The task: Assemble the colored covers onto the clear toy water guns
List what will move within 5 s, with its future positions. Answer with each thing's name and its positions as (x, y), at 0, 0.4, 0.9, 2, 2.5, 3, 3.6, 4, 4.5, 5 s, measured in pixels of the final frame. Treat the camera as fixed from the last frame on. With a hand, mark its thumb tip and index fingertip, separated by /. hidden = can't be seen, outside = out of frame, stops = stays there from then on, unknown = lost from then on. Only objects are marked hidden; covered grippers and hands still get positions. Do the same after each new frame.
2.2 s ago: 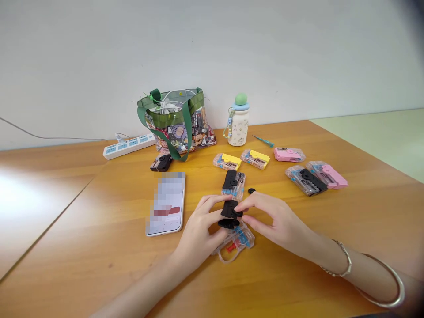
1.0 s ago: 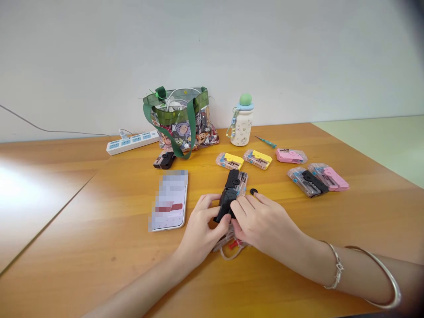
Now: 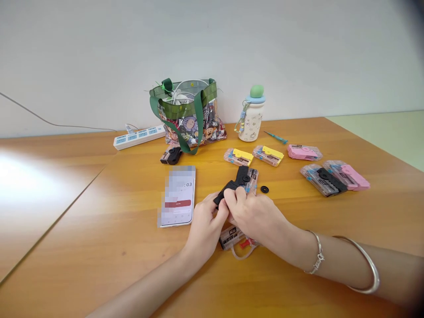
black plastic gun cover: (224, 193) (225, 193) (226, 193) (245, 200) (238, 213) (239, 209) (242, 217) stops
small black round cap: (264, 189) (264, 189) (264, 189) (271, 191) (255, 230) (262, 213) (256, 212) (252, 211) (254, 215) hidden
left hand: (224, 199)/(226, 214) (225, 200)/(225, 216) (225, 199)/(224, 216) (242, 212)/(246, 212) (234, 217)/(256, 207) (248, 215)/(257, 216) (252, 219)/(257, 225) (251, 219)/(252, 231) (249, 217)/(248, 230) (251, 221)/(249, 235)
right hand: (234, 202)/(234, 203) (233, 205)/(232, 206) (230, 203)/(232, 203) (272, 192)/(274, 193) (260, 231)/(258, 241) (267, 215)/(266, 222) (258, 222)/(248, 215) (256, 218)/(257, 216) (256, 214)/(256, 213) (254, 218)/(259, 225)

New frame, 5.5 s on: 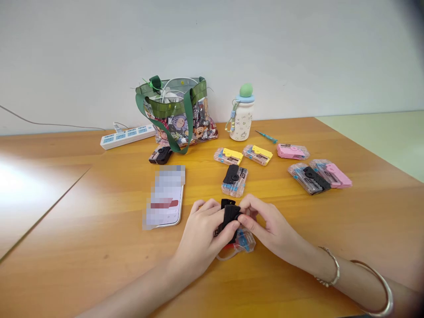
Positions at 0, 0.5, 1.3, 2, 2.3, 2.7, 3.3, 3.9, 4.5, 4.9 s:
black plastic gun cover: (230, 216) (235, 203) (259, 191) (256, 206) (259, 197) (265, 189) (257, 194) (258, 206) (256, 211) (254, 220)
clear toy water gun: (240, 242) (240, 242) (240, 242) (240, 242) (240, 242) (234, 228) (228, 198) (231, 203) (233, 206) (234, 213)
left hand: (236, 220)/(232, 234) (234, 215)/(248, 201) (231, 253)/(236, 221) unknown
right hand: (238, 215)/(242, 219) (244, 212)/(234, 192) (256, 203)/(259, 191) (251, 220)/(256, 206) (252, 206)/(263, 197) (258, 198)/(271, 187) (256, 198)/(246, 186) (245, 218)/(242, 201) (241, 222)/(241, 199) (244, 212)/(237, 211)

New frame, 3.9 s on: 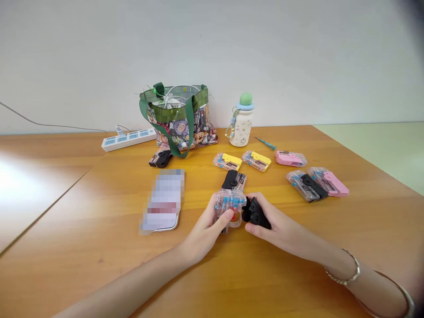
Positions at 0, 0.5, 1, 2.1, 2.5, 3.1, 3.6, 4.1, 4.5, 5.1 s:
black plastic gun cover: (256, 213) (252, 219) (248, 227) (248, 223) (255, 218) (257, 224) (299, 188) (286, 194) (291, 187) (291, 187)
clear toy water gun: (229, 209) (230, 213) (231, 219) (233, 218) (238, 211) (242, 220) (286, 182) (277, 187) (280, 182) (280, 182)
black plastic gun cover: (230, 179) (230, 179) (230, 179) (230, 179) (230, 179) (230, 179) (230, 179) (230, 179) (230, 179) (232, 218)
clear toy water gun: (239, 183) (239, 183) (239, 183) (239, 183) (239, 183) (239, 183) (239, 183) (239, 183) (239, 183) (245, 224)
left hand: (232, 207)/(235, 197) (234, 210)/(234, 206) (236, 215)/(233, 216) (236, 216)/(233, 219) (237, 217)/(239, 215) (245, 226)/(241, 202) (236, 233)/(246, 235) (236, 234)/(251, 242) (233, 230)/(248, 230) (232, 211)/(233, 198)
right hand: (243, 224)/(241, 207) (239, 228)/(239, 205) (242, 218)/(235, 217) (240, 219)/(237, 221) (245, 217)/(243, 211) (246, 214)/(239, 200) (285, 174)/(281, 168) (269, 173)/(267, 169) (230, 193)/(237, 176) (240, 217)/(238, 202)

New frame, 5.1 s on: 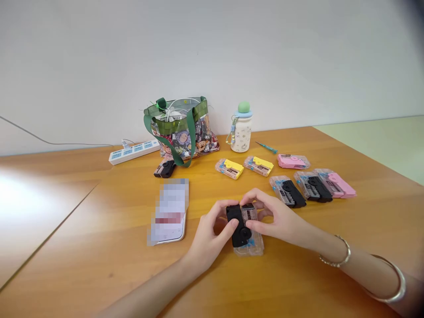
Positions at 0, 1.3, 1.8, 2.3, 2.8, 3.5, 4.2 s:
black plastic gun cover: (238, 226) (256, 246) (247, 227) (253, 199) (254, 217) (248, 215) (249, 210)
clear toy water gun: (250, 232) (260, 219) (228, 209) (230, 198) (233, 217) (227, 223) (223, 224)
left hand: (237, 218)/(237, 206) (252, 243)/(246, 214) (235, 212)/(230, 203) (226, 204)/(230, 204) (243, 223)/(243, 214) (232, 210)/(235, 206) (232, 214)/(232, 206)
right hand: (246, 225)/(243, 210) (254, 198)/(251, 190) (245, 217)/(240, 193) (248, 208)/(247, 198) (251, 229)/(246, 211) (247, 223)/(247, 208) (243, 223)/(242, 205)

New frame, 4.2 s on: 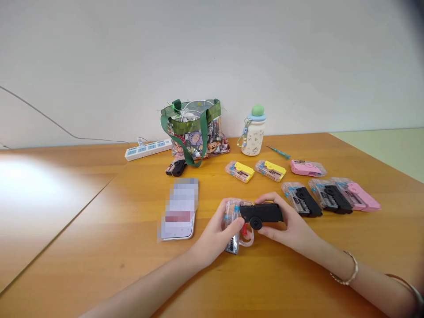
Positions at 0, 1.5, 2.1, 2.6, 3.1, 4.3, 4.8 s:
black plastic gun cover: (261, 214) (262, 217) (263, 217) (272, 228) (269, 225) (260, 215) (261, 216)
small black round cap: (256, 223) (258, 226) (258, 225) (263, 240) (261, 236) (258, 223) (259, 220)
left hand: (245, 216)/(244, 209) (254, 226)/(245, 210) (251, 223)/(245, 217) (253, 237)/(243, 215) (250, 237)/(244, 215) (254, 222)/(241, 197) (253, 219)/(243, 207)
right hand: (255, 226)/(254, 208) (265, 221)/(253, 207) (263, 221)/(254, 206) (256, 232)/(251, 225) (257, 228)/(253, 223) (266, 214)/(260, 209) (265, 214)/(265, 212)

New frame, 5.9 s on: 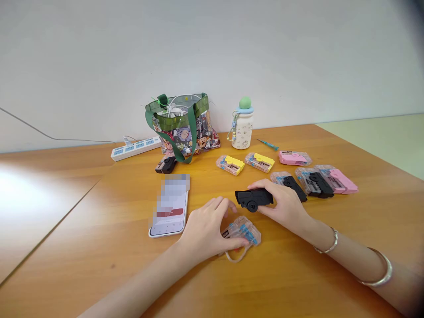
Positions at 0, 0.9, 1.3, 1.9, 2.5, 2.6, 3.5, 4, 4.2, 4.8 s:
black plastic gun cover: (254, 199) (246, 206) (234, 202) (233, 205) (225, 196) (224, 194) (222, 195) (233, 198) (232, 212) (230, 211)
clear toy water gun: (241, 236) (235, 243) stops
small black round cap: (252, 206) (250, 218) (241, 211) (241, 215) hidden hidden hidden (255, 197) hidden hidden
left hand: (248, 243)/(232, 218) (240, 221)/(239, 223) (234, 215)/(236, 225) (231, 215)/(222, 229) (224, 208)/(223, 224) (222, 205)/(221, 223) (221, 201)/(222, 217) (230, 211)/(238, 211) (233, 214)/(242, 209) (234, 211)/(241, 205)
right hand: (260, 201)/(250, 191) (255, 200)/(263, 199) (247, 214)/(245, 209) (244, 214)/(247, 217) (240, 209)/(238, 213) (238, 208)/(236, 211) (233, 193)/(234, 196) (247, 200)/(238, 195) (245, 203)/(233, 199) (240, 210)/(234, 204)

